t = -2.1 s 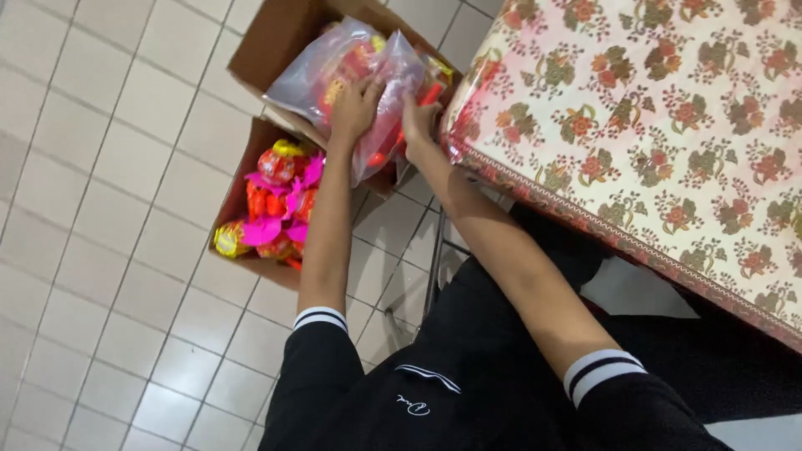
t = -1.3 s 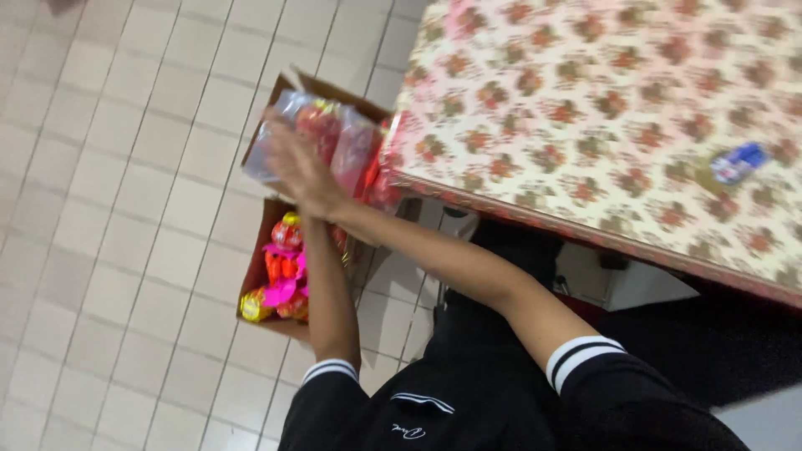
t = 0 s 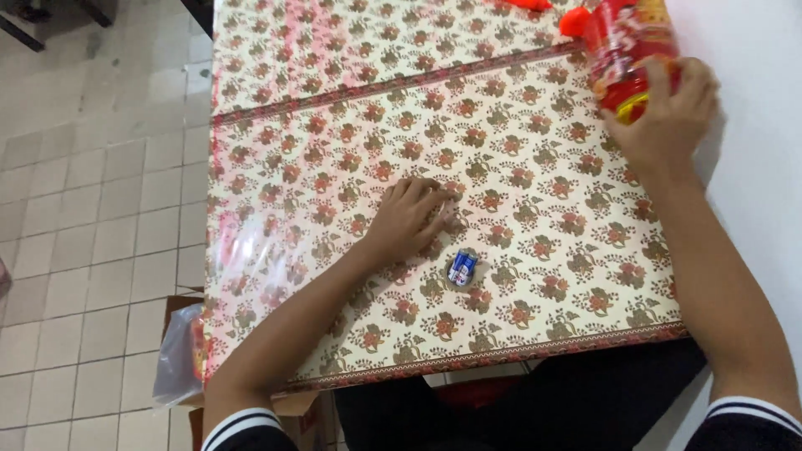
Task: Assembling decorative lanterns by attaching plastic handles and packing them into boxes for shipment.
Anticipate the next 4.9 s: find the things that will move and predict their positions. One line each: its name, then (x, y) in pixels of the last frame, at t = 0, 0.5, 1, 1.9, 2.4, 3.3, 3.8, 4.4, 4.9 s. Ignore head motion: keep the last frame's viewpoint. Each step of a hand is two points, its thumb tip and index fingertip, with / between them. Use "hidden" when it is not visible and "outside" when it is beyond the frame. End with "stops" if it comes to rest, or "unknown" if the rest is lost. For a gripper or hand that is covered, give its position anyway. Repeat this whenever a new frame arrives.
red decorative lantern with yellow tassel: (630, 53) (470, 170) (520, 135) (512, 121) stops
orange plastic handle tube: (526, 4) (526, 4) (343, 185) (425, 217) (423, 215) (425, 218) (427, 213) (425, 211) (423, 217)
left hand: (448, 213)/(455, 195) (426, 193)/(373, 126) (386, 171)/(378, 150) (436, 219)/(437, 192) (437, 209)/(435, 193) (438, 215)/(435, 205) (443, 217)/(437, 201) (442, 219)/(438, 198) (436, 218)/(430, 207)
right hand: (603, 108)/(655, 61) (511, 211)/(532, 195) (558, 186)/(591, 127) (455, 218)/(449, 191) (445, 213)/(455, 196) (450, 218)/(459, 202) (450, 218)/(462, 205) (455, 210)/(466, 202) (455, 209)/(464, 209)

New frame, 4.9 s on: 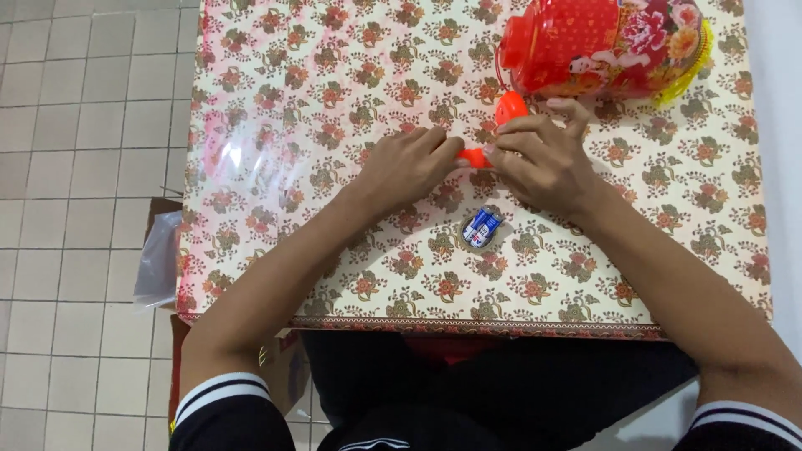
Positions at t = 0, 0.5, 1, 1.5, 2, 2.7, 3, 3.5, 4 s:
orange plastic handle tube: (441, 159) (442, 149) (429, 123) (443, 147) (452, 161) (456, 169) (458, 177) (432, 157) (450, 163)
orange handle cap with wire: (484, 158) (487, 153) (470, 158) (477, 157) hidden hidden hidden (471, 171) (486, 161)
blue and white AA battery: (476, 227) (476, 227) (476, 227) (478, 222) (500, 168) (509, 174) (493, 180) hidden hidden
blue and white AA battery: (485, 231) (485, 231) (485, 231) (488, 225) (517, 177) (542, 181) hidden hidden hidden
left hand: (461, 163)/(456, 148) (459, 159)/(455, 141) (445, 124)/(448, 122) (464, 157)/(463, 142) (475, 172)/(485, 145) (480, 182)/(491, 154) (484, 194)/(490, 170) (460, 156)/(445, 161) (473, 175)/(473, 147)
right hand: (487, 156)/(498, 158) (493, 147)/(500, 156) (495, 176)/(484, 162) (475, 229)/(476, 221) (497, 181)/(505, 165) (508, 197)/(524, 178) (487, 196)/(501, 189) (473, 176)/(470, 160) (481, 168)/(487, 154)

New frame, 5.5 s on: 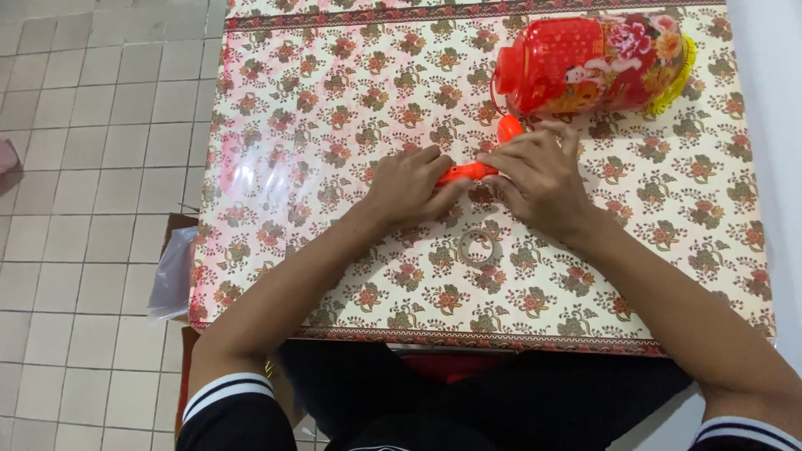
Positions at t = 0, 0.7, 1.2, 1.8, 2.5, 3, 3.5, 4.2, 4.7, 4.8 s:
red decorative lantern with yellow tassel: (593, 65) (593, 65) (593, 65) (593, 65) (593, 65) (580, 33) (574, 51) (550, 78) (533, 136) (540, 128)
orange plastic handle tube: (446, 175) (450, 172) (449, 171) (451, 179) (461, 171) (433, 142) (438, 187) (419, 134) (422, 126) (420, 123)
orange handle cap with wire: (481, 170) (486, 172) (485, 169) (487, 171) (493, 164) (456, 122) (469, 185) (428, 113) (432, 105) (429, 102)
left hand: (467, 184)/(446, 172) (468, 185)/(456, 164) (464, 180)/(453, 168) (466, 179)/(469, 149) (471, 179)/(474, 160) (438, 145)/(447, 129) (442, 195)/(464, 182) (417, 159)/(426, 120) (412, 137)/(439, 134) (409, 135)/(436, 130)
right hand: (478, 178)/(481, 160) (483, 171)/(493, 159) (480, 175)/(492, 158) (486, 174)/(490, 157) (502, 177)/(506, 146) (529, 117)/(591, 47) (505, 130)/(563, 50) (607, 80)/(560, 43) (607, 106)/(552, 73) (598, 115)/(573, 63)

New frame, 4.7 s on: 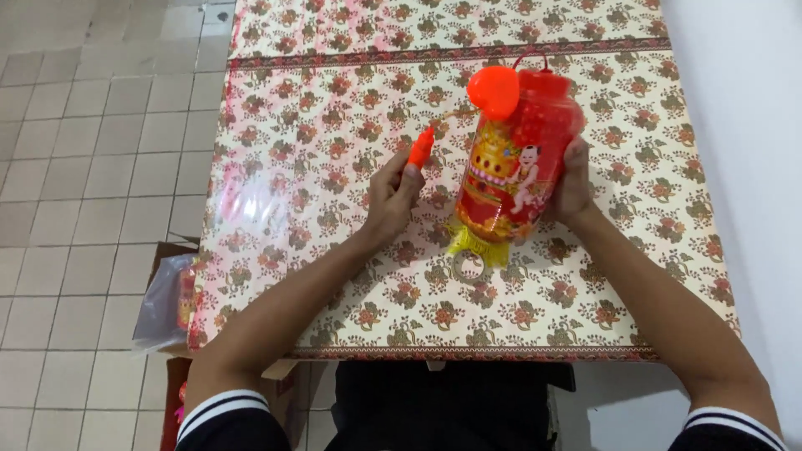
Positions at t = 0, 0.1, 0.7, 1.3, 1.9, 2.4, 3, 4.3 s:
red decorative lantern with yellow tassel: (518, 163) (523, 159) (526, 126) (520, 93) stops
orange plastic handle tube: (417, 155) (416, 153) (410, 150) (435, 185) (447, 197) (445, 192) stops
orange handle cap with wire: (426, 137) (423, 134) (420, 135) (463, 178) (476, 194) stops
left hand: (409, 165)/(432, 162) (406, 164)/(429, 159) (411, 157)/(423, 148) (448, 192)/(447, 177) (458, 210)/(459, 185) (464, 214)/(460, 172) (462, 215)/(460, 177) (456, 200)/(452, 184)
right hand: (578, 137)/(530, 109) (572, 145)/(547, 101) (502, 160)/(542, 111) (583, 107)/(571, 71) (474, 200)/(481, 179) (471, 197)/(475, 176) stops

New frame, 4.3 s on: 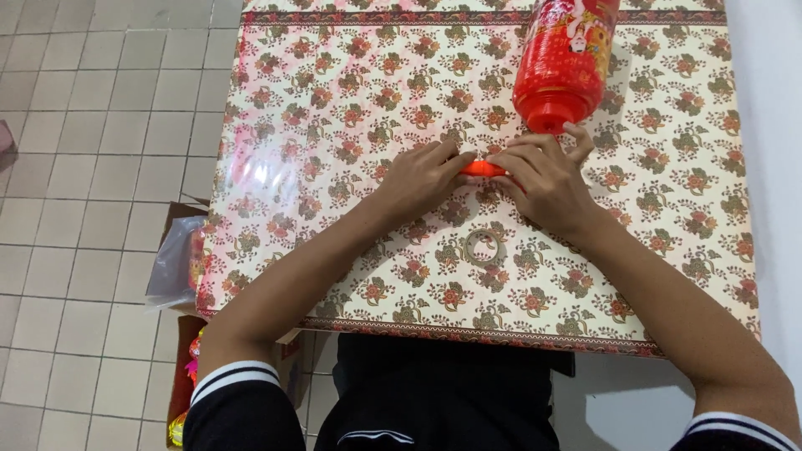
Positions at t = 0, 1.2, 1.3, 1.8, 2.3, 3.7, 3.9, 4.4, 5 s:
orange plastic handle tube: (457, 168) (455, 172) (456, 171) (459, 168) (458, 161) (449, 159) (451, 160) (437, 131) (438, 143)
orange handle cap with wire: (494, 168) (490, 171) (491, 168) (486, 181) (485, 198) stops
blue and white AA battery: hidden hidden hidden hidden hidden hidden hidden (508, 229) (489, 252)
blue and white AA battery: hidden hidden hidden (492, 170) (513, 172) (478, 246) stops
left hand: (473, 179)/(471, 161) (470, 184)/(470, 161) (472, 183)/(471, 161) (476, 178)/(473, 159) (474, 171)/(470, 152) (473, 166)/(483, 170) (471, 163)/(482, 169) (436, 137)/(437, 125) (455, 152)/(444, 132)
right hand: (492, 172)/(496, 156) (490, 177)/(497, 172) (492, 174)/(498, 171) (485, 179)/(491, 152) (525, 179)/(526, 162) (485, 193)/(500, 188) (488, 192)/(496, 184) (524, 219)/(514, 216) (497, 243)/(500, 232)

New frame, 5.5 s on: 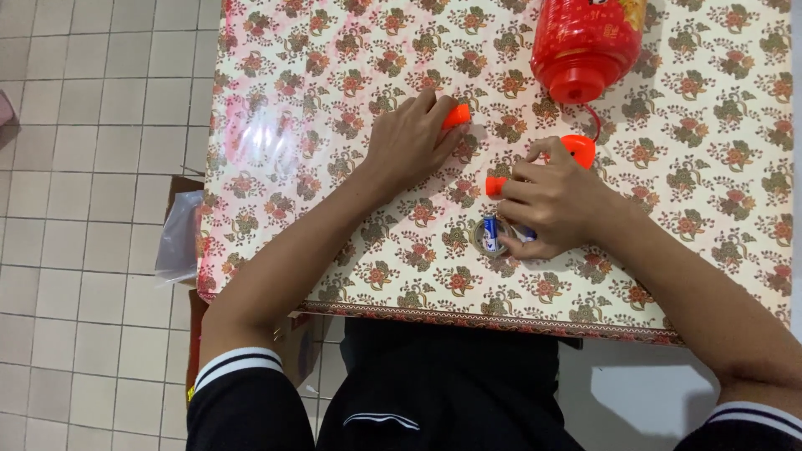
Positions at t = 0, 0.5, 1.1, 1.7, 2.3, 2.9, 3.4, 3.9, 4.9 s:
orange plastic handle tube: (446, 118) (449, 121) (449, 115) (452, 122) (459, 135) (468, 165) (473, 170) (471, 153) (481, 148)
orange handle cap with wire: (496, 187) (496, 187) (496, 187) (496, 187) (494, 184) (506, 169) (509, 174) (513, 159) (520, 151)
blue and white AA battery: (525, 232) (575, 258) (498, 230) stops
left hand: (461, 129)/(452, 110) (466, 130)/(452, 108) (459, 125)/(455, 104) (465, 133)/(460, 103) (477, 150)/(474, 126) (488, 178)/(495, 151) (492, 181)/(503, 154) (495, 163)/(495, 140) (483, 160)/(482, 134)
right hand: (498, 232)/(512, 211) (546, 253)/(556, 238) (496, 214)/(508, 206) (493, 220)/(507, 213) (499, 194)/(498, 170) (503, 172)/(510, 157) (505, 184)/(516, 168) (508, 167)/(517, 143) (512, 159)/(521, 135)

